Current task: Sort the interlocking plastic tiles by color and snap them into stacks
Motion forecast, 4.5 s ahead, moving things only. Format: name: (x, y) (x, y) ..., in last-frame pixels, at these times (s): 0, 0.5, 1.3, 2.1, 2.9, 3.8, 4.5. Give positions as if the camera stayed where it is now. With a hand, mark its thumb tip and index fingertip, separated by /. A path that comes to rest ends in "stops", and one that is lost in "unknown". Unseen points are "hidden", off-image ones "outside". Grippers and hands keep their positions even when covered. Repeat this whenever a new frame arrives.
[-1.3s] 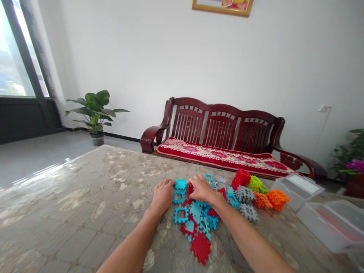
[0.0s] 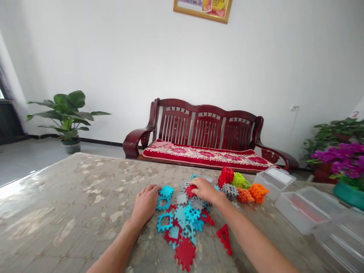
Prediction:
red patterned square tile: (191, 191) (192, 189) (205, 176) (229, 169) stops
right hand: (194, 191)/(190, 190) (196, 194)/(193, 192) (209, 180)/(205, 168) (229, 171)/(226, 161) (198, 214)/(194, 199) (199, 221)/(191, 207) (204, 216)/(196, 205)

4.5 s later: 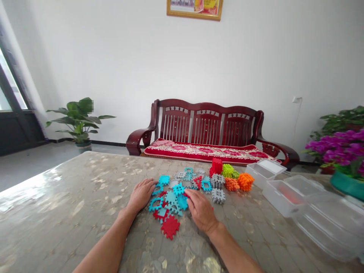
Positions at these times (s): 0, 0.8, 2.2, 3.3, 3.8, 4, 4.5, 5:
red solid square tile: (170, 226) (169, 226) (188, 194) (217, 160) (215, 159) stops
right hand: (190, 199)/(183, 190) (168, 243)/(165, 213) (189, 199)/(191, 183) (220, 163)/(222, 154) (221, 164)/(219, 155) (220, 161)/(218, 154) (194, 193)/(190, 187) (171, 205)/(165, 199)

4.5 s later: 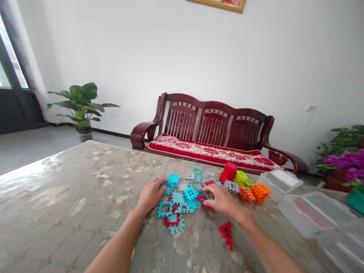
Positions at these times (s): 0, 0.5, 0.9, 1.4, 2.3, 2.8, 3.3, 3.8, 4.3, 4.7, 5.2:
red square frame tile: hidden (173, 200) (173, 200) (175, 205) (204, 177) (235, 163) (229, 166) (231, 165) stops
red square frame tile: (172, 218) (172, 218) (172, 218) (172, 218) (172, 218) (172, 218) (172, 218) (165, 220) (192, 189) (199, 199) (197, 200)
pale blue solid square tile: (178, 198) (179, 199) (180, 200) (186, 204) (189, 206) stops
right hand: (207, 201)/(202, 193) (182, 212)/(176, 204) (187, 206)/(175, 198) (187, 211)/(175, 198) (205, 182)/(202, 166) (235, 164)/(235, 153) (224, 168)/(222, 159) (164, 231)/(166, 206) (195, 194)/(189, 183) (210, 204)/(197, 191) (195, 207)/(197, 189)

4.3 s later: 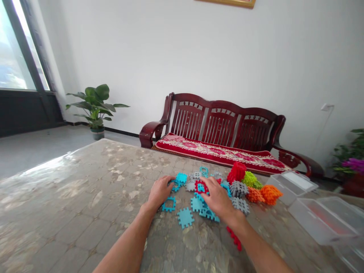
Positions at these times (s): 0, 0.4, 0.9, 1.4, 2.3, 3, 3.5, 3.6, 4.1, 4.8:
red square frame tile: (201, 187) (207, 198) (206, 198) (237, 168) (241, 163) (241, 163) hidden hidden hidden hidden
red triangle tile: (213, 199) (213, 199) (213, 199) (213, 199) (213, 199) (216, 196) (243, 164) (243, 164) (242, 164) hidden
right hand: (203, 192)/(196, 181) (218, 203)/(205, 190) (203, 206)/(205, 188) (235, 172)/(235, 159) (234, 187)/(229, 180) (225, 201)/(218, 197) (250, 165)/(248, 165) (250, 164)/(249, 164) (249, 165)/(247, 165) (222, 184)/(214, 178)

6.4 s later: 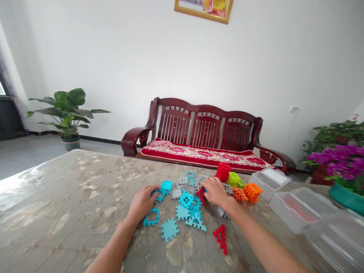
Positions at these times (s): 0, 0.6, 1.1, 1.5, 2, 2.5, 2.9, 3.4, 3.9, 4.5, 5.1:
red triangle tile: (201, 194) (200, 194) (205, 191) (225, 167) (224, 165) hidden hidden hidden hidden hidden hidden
red triangle tile: (221, 237) (221, 237) (221, 237) (221, 237) (221, 237) (221, 237) (210, 229) (224, 181) (227, 165) (226, 165) hidden
left hand: (156, 193)/(160, 189) (156, 193)/(160, 189) (156, 193)/(160, 189) (156, 193)/(160, 189) (156, 193)/(160, 189) (156, 193)/(160, 189) (156, 193)/(160, 189) (156, 193)/(160, 189) (157, 193)/(160, 189) (157, 194)/(161, 189) (167, 200)/(169, 192)
right hand: (206, 193)/(201, 190) (206, 194)/(202, 191) (212, 189)/(211, 190) (230, 167)/(230, 167) (230, 165)/(231, 164) (235, 234)/(216, 223) (219, 232)/(213, 227) (228, 188)/(228, 188) (231, 166)/(232, 169) (204, 206)/(202, 200) (199, 214)/(195, 212)

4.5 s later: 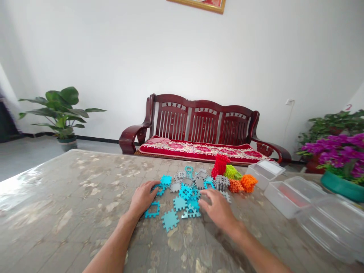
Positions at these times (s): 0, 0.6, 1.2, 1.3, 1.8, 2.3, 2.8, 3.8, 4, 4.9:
pale blue solid square tile: (170, 220) (170, 220) (170, 220) (170, 220) (170, 220) (170, 220) (170, 220) (165, 237) (170, 228) (171, 224)
blue arch-window square tile: (209, 184) (209, 184) (209, 184) (209, 184) (204, 184) (199, 186) (199, 186) hidden hidden hidden
left hand: (157, 188)/(160, 184) (167, 194)/(169, 187) (199, 178)/(201, 172) (207, 177)/(207, 172) (203, 185)/(202, 178) (197, 172)/(195, 169) (196, 171)/(195, 176) (166, 233)/(168, 200) (172, 213)/(173, 193) (165, 198)/(163, 183)
right hand: (202, 197)/(200, 192) (198, 204)/(194, 203) (197, 206)/(192, 204) (196, 209)/(191, 208) (195, 207)/(190, 208) (192, 207)/(191, 196) (191, 206)/(191, 194) (194, 202)/(196, 192) (195, 201)/(194, 192) (202, 201)/(195, 195)

